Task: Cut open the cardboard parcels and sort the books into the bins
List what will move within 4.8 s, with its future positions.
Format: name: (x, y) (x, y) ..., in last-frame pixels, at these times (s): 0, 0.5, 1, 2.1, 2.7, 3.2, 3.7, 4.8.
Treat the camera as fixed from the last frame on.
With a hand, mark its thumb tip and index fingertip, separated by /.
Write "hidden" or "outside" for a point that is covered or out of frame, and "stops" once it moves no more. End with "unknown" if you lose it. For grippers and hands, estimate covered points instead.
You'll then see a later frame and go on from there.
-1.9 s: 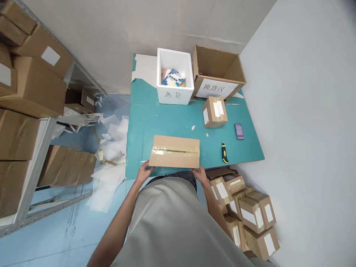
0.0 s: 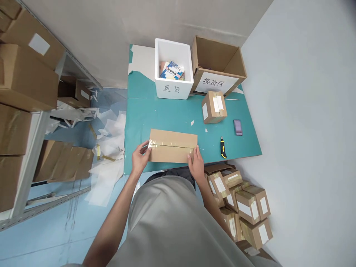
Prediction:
long taped cardboard parcel: (173, 147) (191, 146) (181, 146) (148, 147) (171, 146) (173, 140) (174, 142) (176, 146)
left hand: (151, 147)/(150, 141) (208, 170)/(213, 156) (169, 151)/(170, 150) (121, 152)/(122, 150) (153, 150)/(149, 146) (151, 156)/(151, 155) (153, 157)/(151, 157) (156, 142)/(153, 143)
right hand: (188, 157)/(194, 147) (213, 154)/(210, 151) (202, 155)/(204, 149) (118, 180)/(125, 154) (193, 150)/(192, 150) (193, 156)/(193, 154) (192, 159)/(193, 157) (200, 148)/(198, 151)

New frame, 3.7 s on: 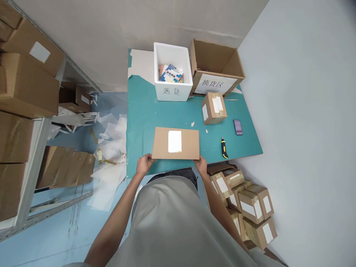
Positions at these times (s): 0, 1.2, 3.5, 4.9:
long taped cardboard parcel: (176, 144) (178, 149) stops
black and yellow utility knife: (224, 148) (224, 148) (215, 141) (176, 147)
left hand: (155, 160)/(154, 160) (158, 145)/(155, 147) (170, 143)/(159, 139) (171, 155)/(169, 144)
right hand: (194, 160)/(195, 159) (202, 150)/(200, 152) (217, 141)/(215, 140) (176, 150)/(180, 146)

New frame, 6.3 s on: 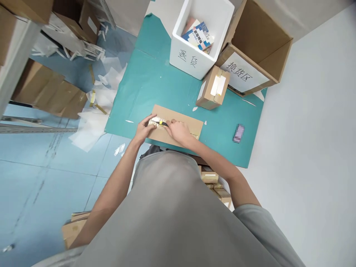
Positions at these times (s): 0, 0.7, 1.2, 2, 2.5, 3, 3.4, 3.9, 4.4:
long taped cardboard parcel: (175, 128) (174, 129) (177, 131) (170, 129) (189, 127) (208, 133) stops
black and yellow utility knife: (163, 123) (159, 124) (184, 131) (213, 139) (219, 134) (230, 132) (225, 131) (195, 142) (192, 139)
left hand: (156, 126)/(156, 115) (153, 127)/(152, 115) (159, 129)/(158, 118) (149, 126)/(146, 114) (160, 125)/(154, 114) (191, 126)/(190, 116) (193, 123)/(191, 113) stops
right hand: (164, 127)/(168, 124) (163, 129)/(161, 128) unknown

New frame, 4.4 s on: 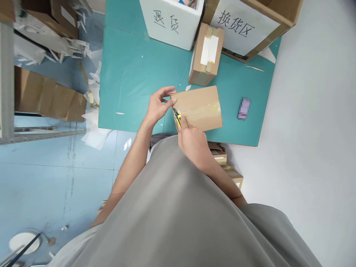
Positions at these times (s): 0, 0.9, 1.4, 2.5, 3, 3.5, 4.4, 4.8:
long taped cardboard parcel: (196, 110) (194, 113) (192, 117) (191, 117) (193, 118) (193, 119) (185, 114) (207, 118)
black and yellow utility knife: (179, 119) (224, 119) (220, 128) (221, 128) (221, 130) (219, 132) (216, 121) (233, 122)
left hand: (178, 100)/(175, 89) (178, 100)/(175, 92) (185, 104)/(180, 92) (184, 104)/(178, 91) (185, 105)/(180, 92) (186, 105)/(180, 92) (152, 104)/(152, 110) (181, 116)/(181, 111)
right hand: (184, 131)/(184, 115) (223, 124)/(229, 113) (221, 134)/(224, 121) (222, 135)/(226, 119) (221, 141)/(226, 126) (220, 142)/(222, 129) (214, 121)/(213, 119) (234, 127)/(235, 124)

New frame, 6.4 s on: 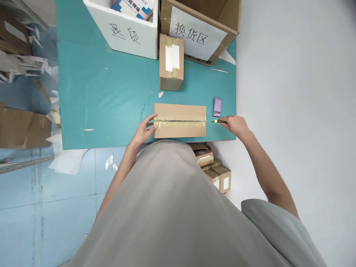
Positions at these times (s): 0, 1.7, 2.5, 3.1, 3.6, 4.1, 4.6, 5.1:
long taped cardboard parcel: (180, 121) (169, 117) (169, 115) (170, 119) (170, 119) (157, 121) stops
black and yellow utility knife: (219, 121) (192, 111) (160, 132) (155, 141) (182, 131) (189, 124) stops
right hand: (221, 124)/(220, 121) (191, 112)/(192, 108) (165, 138)/(161, 126) (166, 152)/(160, 138) (183, 136)/(181, 122) (188, 128)/(191, 119) (188, 130)/(190, 120) (187, 132)/(190, 120)

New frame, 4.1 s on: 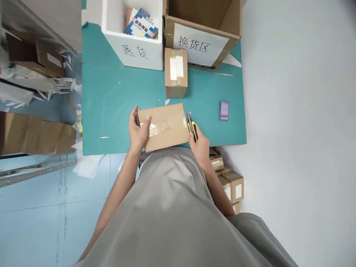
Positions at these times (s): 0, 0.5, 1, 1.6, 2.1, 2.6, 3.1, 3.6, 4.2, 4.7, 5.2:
long taped cardboard parcel: (162, 128) (163, 128) (163, 128) (168, 132) (168, 133) (171, 137) (170, 134) (170, 132) (157, 129) (146, 133) (164, 125)
black and yellow utility knife: (193, 129) (197, 121) (206, 122) (214, 136) (213, 138) (211, 145) (216, 134) (221, 133) (211, 126) (204, 132) (204, 132)
left hand: (149, 117)/(138, 107) (150, 118)/(140, 107) (151, 118)/(140, 108) (153, 119)/(148, 112) (153, 123)/(147, 117) (156, 125)/(150, 118) (155, 122)/(148, 116) (153, 122)/(147, 115) (135, 117)/(129, 111) (104, 124)/(105, 136) (142, 118)/(144, 121)
right hand: (193, 133)/(196, 123) (192, 135)/(195, 125) (192, 137)/(194, 125) (198, 147)/(200, 134) (200, 151)/(201, 137) (201, 162)/(202, 148) (200, 158)/(199, 141) (204, 147)/(208, 137) (205, 133)/(209, 128) (180, 128)/(176, 133) (188, 124)/(189, 127)

